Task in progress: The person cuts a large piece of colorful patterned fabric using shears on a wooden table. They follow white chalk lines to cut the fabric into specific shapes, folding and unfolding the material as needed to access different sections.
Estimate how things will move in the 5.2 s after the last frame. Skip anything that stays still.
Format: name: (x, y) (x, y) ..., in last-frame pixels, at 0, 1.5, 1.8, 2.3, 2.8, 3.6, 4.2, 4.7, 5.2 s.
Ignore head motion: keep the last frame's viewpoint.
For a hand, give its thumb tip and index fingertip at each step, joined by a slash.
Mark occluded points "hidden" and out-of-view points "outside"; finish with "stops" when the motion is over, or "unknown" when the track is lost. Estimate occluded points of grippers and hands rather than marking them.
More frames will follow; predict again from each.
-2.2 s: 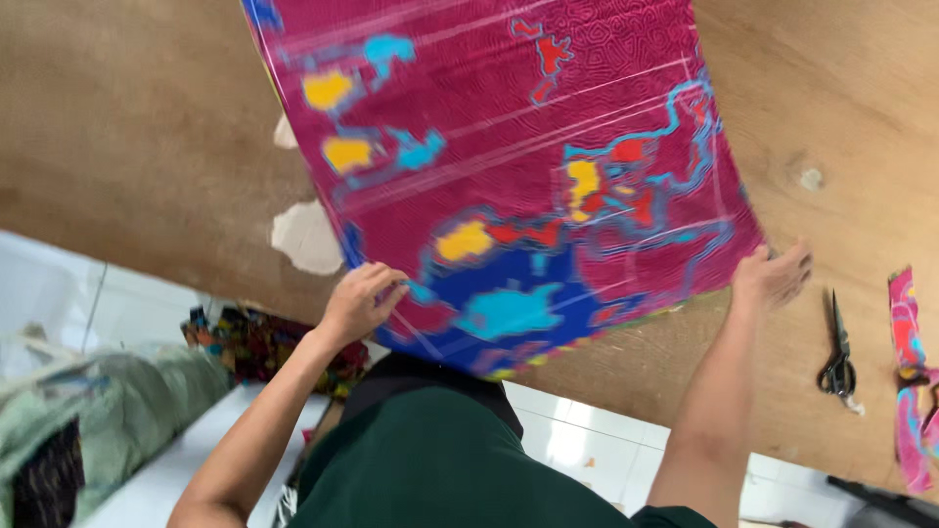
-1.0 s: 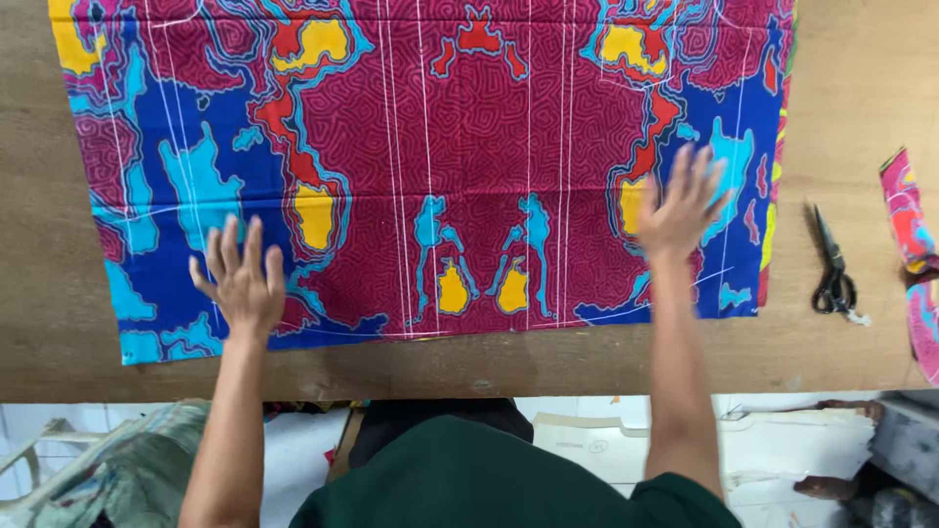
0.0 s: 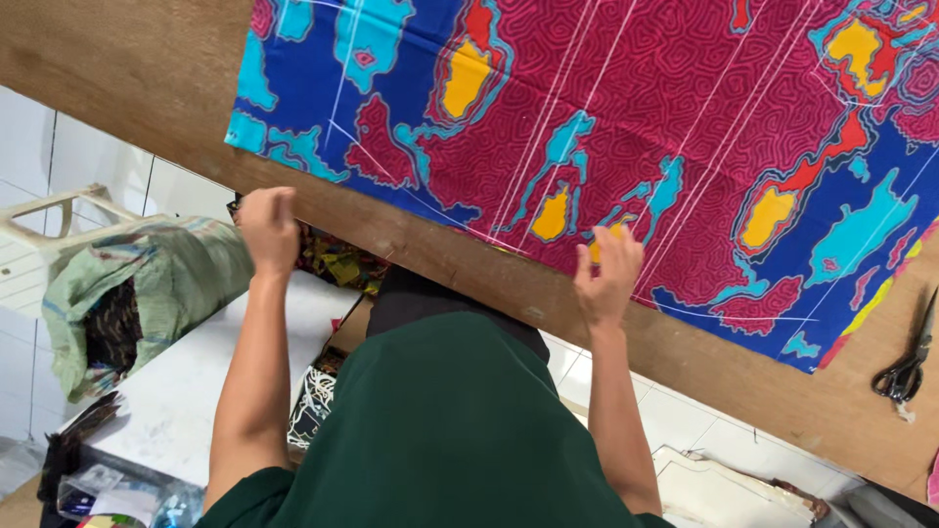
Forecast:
large magenta and blue patterned fabric: (587, 139) (552, 142) (564, 157) (529, 147) (580, 156) (588, 150) (619, 138) (592, 163) (587, 158)
left hand: (287, 194)/(288, 196) (161, 14)/(176, 52) (160, 57)/(174, 74) (211, 150)/(232, 148) (232, 100)/(248, 92) (243, 107)/(266, 97) unknown
right hand: (582, 251)/(597, 234) (558, 287)/(581, 271) (627, 289)/(651, 277) (664, 324)/(655, 321) (676, 320)/(643, 313) (900, 306)/(905, 314) (937, 357)/outside (817, 307)/(821, 307) (843, 303)/(848, 313)

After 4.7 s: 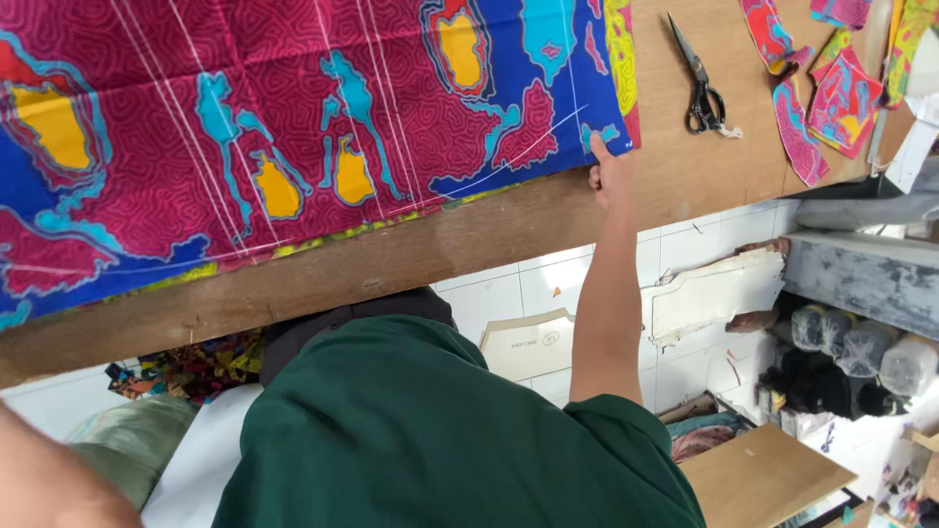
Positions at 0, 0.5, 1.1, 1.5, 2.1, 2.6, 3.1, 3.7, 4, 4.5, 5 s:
large magenta and blue patterned fabric: (308, 125) (301, 123) (300, 132) (305, 135) (316, 134) (297, 135) (329, 127) (296, 125) (325, 120) (312, 116) (257, 45)
left hand: outside outside outside outside outside outside outside (20, 253)/outside (34, 265)/(3, 260) (25, 262)/outside (114, 182)/(95, 171)
right hand: (597, 138)/(604, 135) (605, 122)/(614, 128) (597, 151)/(604, 158) (594, 150)/(600, 158) (599, 155)/(604, 159) (592, 156)/(606, 149) (596, 164)/(605, 163) (609, 150)/(612, 156) (647, 85)/(651, 97) (612, 146)/(619, 161) (589, 131)/(600, 134)

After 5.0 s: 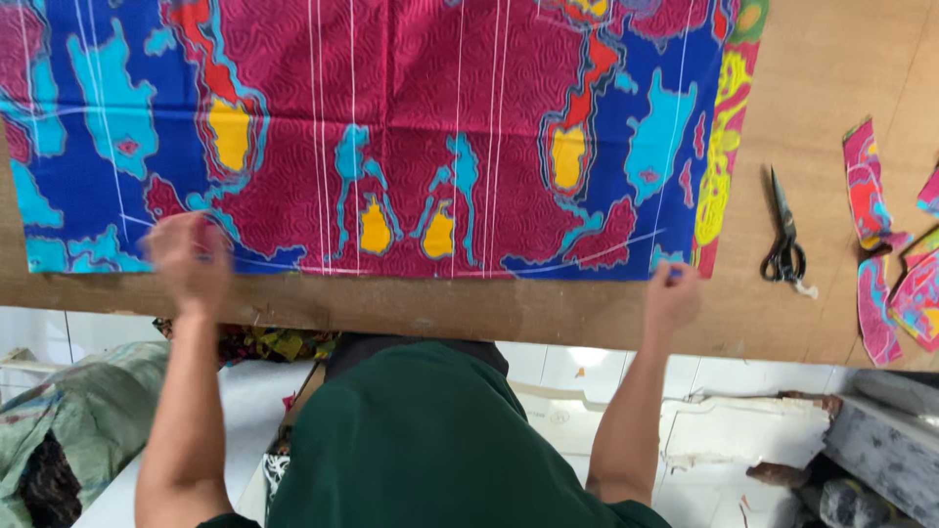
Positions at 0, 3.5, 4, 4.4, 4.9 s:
large magenta and blue patterned fabric: (367, 132) (380, 91) (374, 116) (369, 136) (369, 136)
left hand: (216, 233)/(204, 223) outside unknown

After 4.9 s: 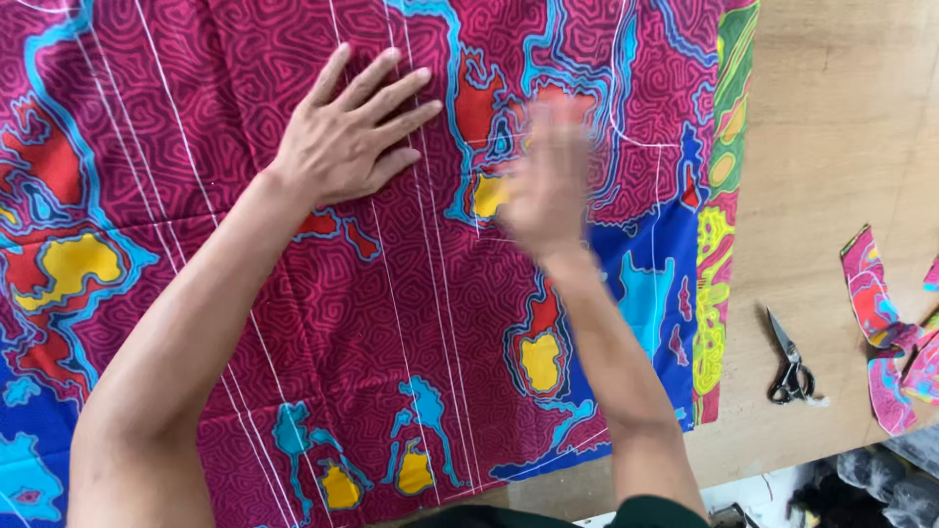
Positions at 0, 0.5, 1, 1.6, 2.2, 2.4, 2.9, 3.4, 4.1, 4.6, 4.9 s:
large magenta and blue patterned fabric: (352, 242) (352, 242) (352, 242) (352, 242) (352, 242) (352, 242) (352, 242) (349, 285) (348, 287) (341, 293) (342, 297)
black-handled tailor's shears: (789, 361) (789, 361) (789, 361) (832, 372) (774, 407) (708, 449) (509, 517) (449, 524) (444, 494) (431, 449) (423, 434)
left hand: (413, 147)/(432, 94) (386, 68)/(377, 61) (484, 463)/(500, 441) (525, 395)/(529, 367) (497, 503)/(502, 478) outside outside/(440, 521) (423, 475)/(426, 484) (426, 463)/(424, 479) (420, 467)/(419, 482) (420, 467)/(416, 482)
right hand: (516, 168)/(544, 112) (474, 166)/(511, 116) (564, 337)/(587, 316) (800, 386)/(836, 371) (735, 416)/(772, 400) (688, 441)/(681, 440) outside outside (439, 515)/(444, 521) (426, 475)/(429, 481) (415, 460)/(422, 466)

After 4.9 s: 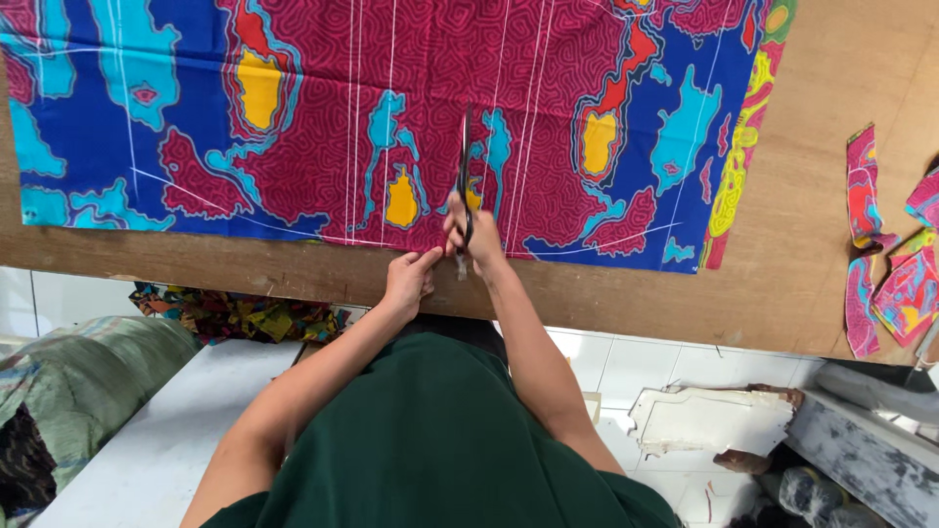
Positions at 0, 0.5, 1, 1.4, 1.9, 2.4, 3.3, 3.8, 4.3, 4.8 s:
large magenta and blue patterned fabric: (381, 125) (376, 94) (397, 61) (411, 19) outside outside outside outside outside (626, 186)
black-handled tailor's shears: (464, 179) (459, 98) (470, 45) outside outside outside outside (612, 171) (610, 261) (735, 263)
left hand: (437, 248)/(428, 262) (430, 248)/(424, 264) (427, 243)/(420, 259) (425, 243)/(417, 260) (423, 237)/(419, 253) (423, 231)/(418, 248) (433, 245)/(433, 263) (215, 20)/outside (179, 32)/outside (561, 165)/(572, 133)
right hand: (453, 194)/(448, 226) (447, 124)/(445, 163) (455, 54)/(451, 102) outside/(450, 45) outside outside outside (593, 203)/(589, 228) (590, 274)/(583, 293) (690, 268)/(707, 292)

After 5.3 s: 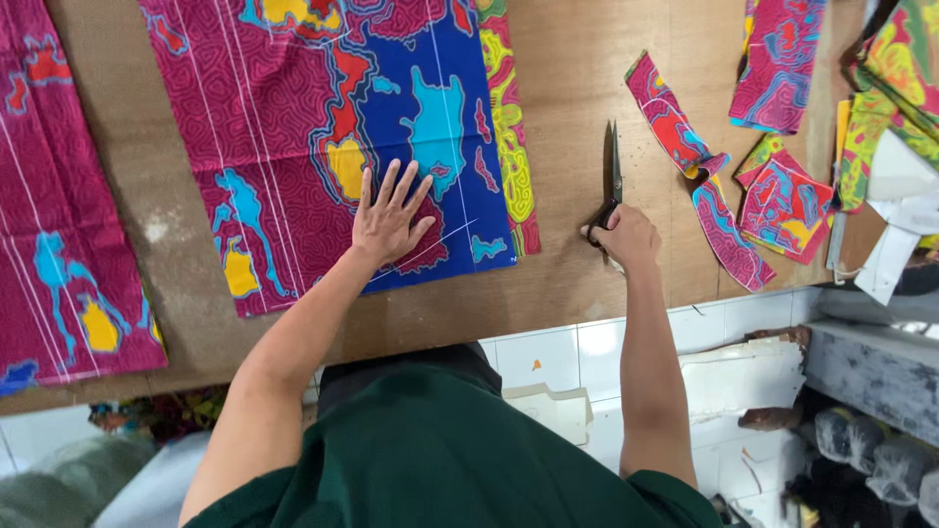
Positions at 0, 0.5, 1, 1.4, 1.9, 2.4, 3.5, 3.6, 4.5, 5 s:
narrow magenta and blue fabric panel: (345, 139) (350, 154) (383, 176) (381, 191) (396, 197) (393, 203) (394, 196) (393, 194) (396, 207) (393, 194)
pink, green and yellow patterned fabric: (509, 132) (498, 114) (352, 213) stops
left hand: (434, 227)/(431, 183) (406, 291)/(400, 260) (341, 293)/(382, 293) (233, 274)/(239, 265) (287, 300)/(293, 300) (280, 302)/(287, 306) (279, 300)/(278, 307) (278, 300)/(279, 306) (282, 304)/(282, 310) (273, 299)/(260, 297)
right hand: (585, 236)/(615, 237) (487, 249)/(517, 239) (504, 213)/(505, 203) (535, 211)/(536, 193) (517, 249)/(522, 249) (523, 241)/(527, 239) (514, 251)/(525, 255) (516, 249)/(525, 256) (524, 255)/(534, 263) (540, 249)/(549, 256)

